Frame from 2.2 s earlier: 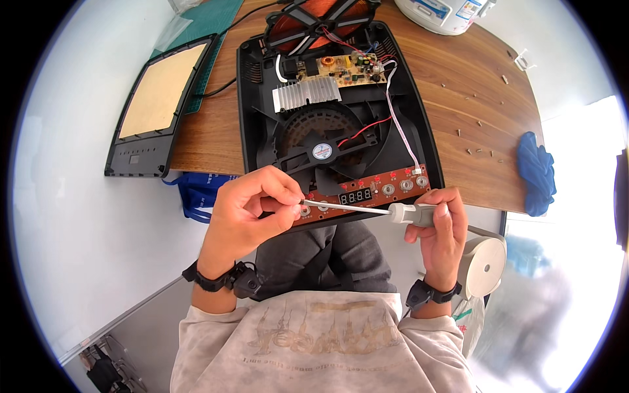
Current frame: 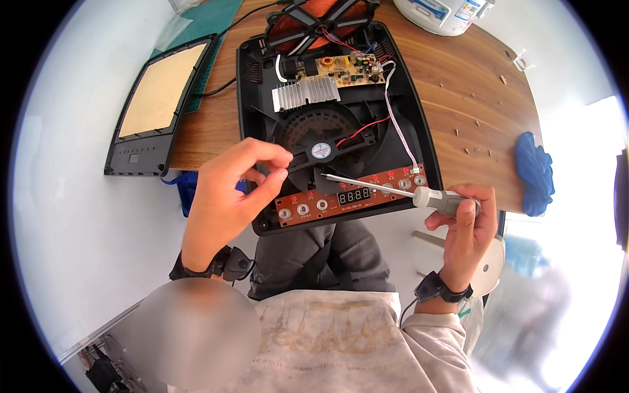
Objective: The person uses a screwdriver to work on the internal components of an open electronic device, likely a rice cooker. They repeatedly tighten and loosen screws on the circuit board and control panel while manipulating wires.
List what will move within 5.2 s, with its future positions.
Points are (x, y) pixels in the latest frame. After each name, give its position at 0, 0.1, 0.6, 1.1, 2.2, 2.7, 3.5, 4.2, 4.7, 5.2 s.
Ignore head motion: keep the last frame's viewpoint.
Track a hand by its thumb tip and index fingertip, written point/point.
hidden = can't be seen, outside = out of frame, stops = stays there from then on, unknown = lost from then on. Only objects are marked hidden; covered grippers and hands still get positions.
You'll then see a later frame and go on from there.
grey-handled screwdriver: (423, 197) (431, 193) (434, 190) (479, 190) (396, 191) (418, 196) (419, 189) (484, 37) (475, 53) (446, 47)
open black induction cooker base: (331, 128) (331, 128) (331, 127) (336, 98) (329, 79) stops
small dark screw: (323, 175) (333, 167) (349, 157) (410, 128) (325, 163) (329, 170) (322, 161) (376, 58) (402, 12) hidden
left hand: (279, 172)/(285, 157) (276, 182)/(285, 170) (286, 238)/(296, 204) (268, 191)/(263, 165) (274, 164)/(279, 140) (277, 166)/(282, 141) (297, 166)/(291, 157) (375, 48)/(377, 41) (370, 51)/(373, 47) (339, 45)/(344, 40)
right hand: (470, 199)/(458, 194) (478, 196)/(464, 191) (477, 198)/(465, 192) (514, 208)/(499, 196) (412, 209)/(424, 197) (456, 208)/(448, 197) (464, 199)/(452, 186) (518, 51)/(508, 50) (508, 63)/(498, 61) (468, 45)/(475, 44)

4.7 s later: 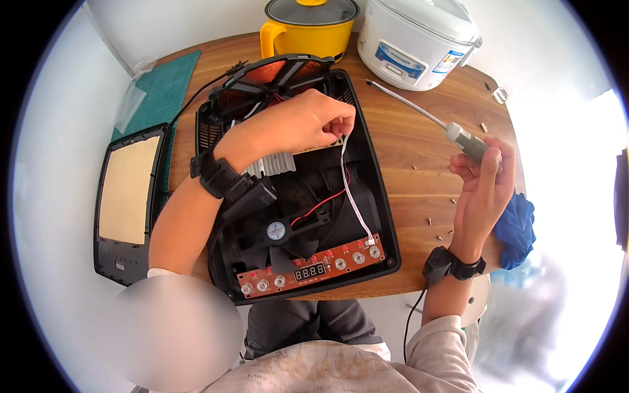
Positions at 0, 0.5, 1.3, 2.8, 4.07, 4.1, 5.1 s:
grey-handled screwdriver: (455, 133) (421, 133) (381, 86) (404, 86) (413, 111) (412, 111) (387, 117)
left hand: (333, 138)/(335, 133) (297, 134)/(302, 126) (284, 148)/(291, 137) (270, 141)/(277, 134) (296, 158)/(294, 129) (292, 159)/(293, 129) (293, 157)/(297, 113)
right hand: (494, 146)/(482, 139) (449, 134)/(457, 122) (402, 64)/(402, 67) (436, 53)/(424, 67) (397, 115)/(402, 114) (399, 115)/(404, 114) (380, 122)/(379, 118)

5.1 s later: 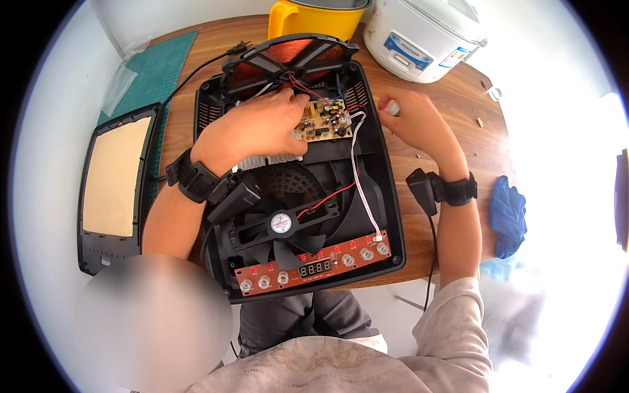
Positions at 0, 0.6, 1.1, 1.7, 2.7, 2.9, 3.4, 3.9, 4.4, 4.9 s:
grey-handled screwdriver: (392, 108) (387, 136) (391, 157) (397, 157) (392, 155) (392, 156) (393, 149) (443, 132) (423, 135) (381, 165)
open black induction cooker base: (295, 180) (293, 207) (288, 224) (292, 225) (290, 224) (291, 224) (290, 218) (294, 207) stops
left hand: (296, 143)/(301, 99) (295, 173)/(305, 129) (299, 181)/(318, 143) (298, 184)/(317, 148) (298, 184)/(319, 148) (299, 187)/(323, 147) (305, 184)/(324, 146) (302, 179)/(318, 146) (303, 174)/(323, 139) (307, 174)/(319, 146)
right hand: (385, 112)/(383, 108) (374, 145)/(392, 145) (377, 172)/(393, 163) (377, 173)/(391, 161) (373, 171)/(395, 164) (372, 172)/(394, 164) (374, 170)/(388, 158) (420, 137)/(422, 139) (418, 142)/(422, 138) (369, 179)/(367, 169)

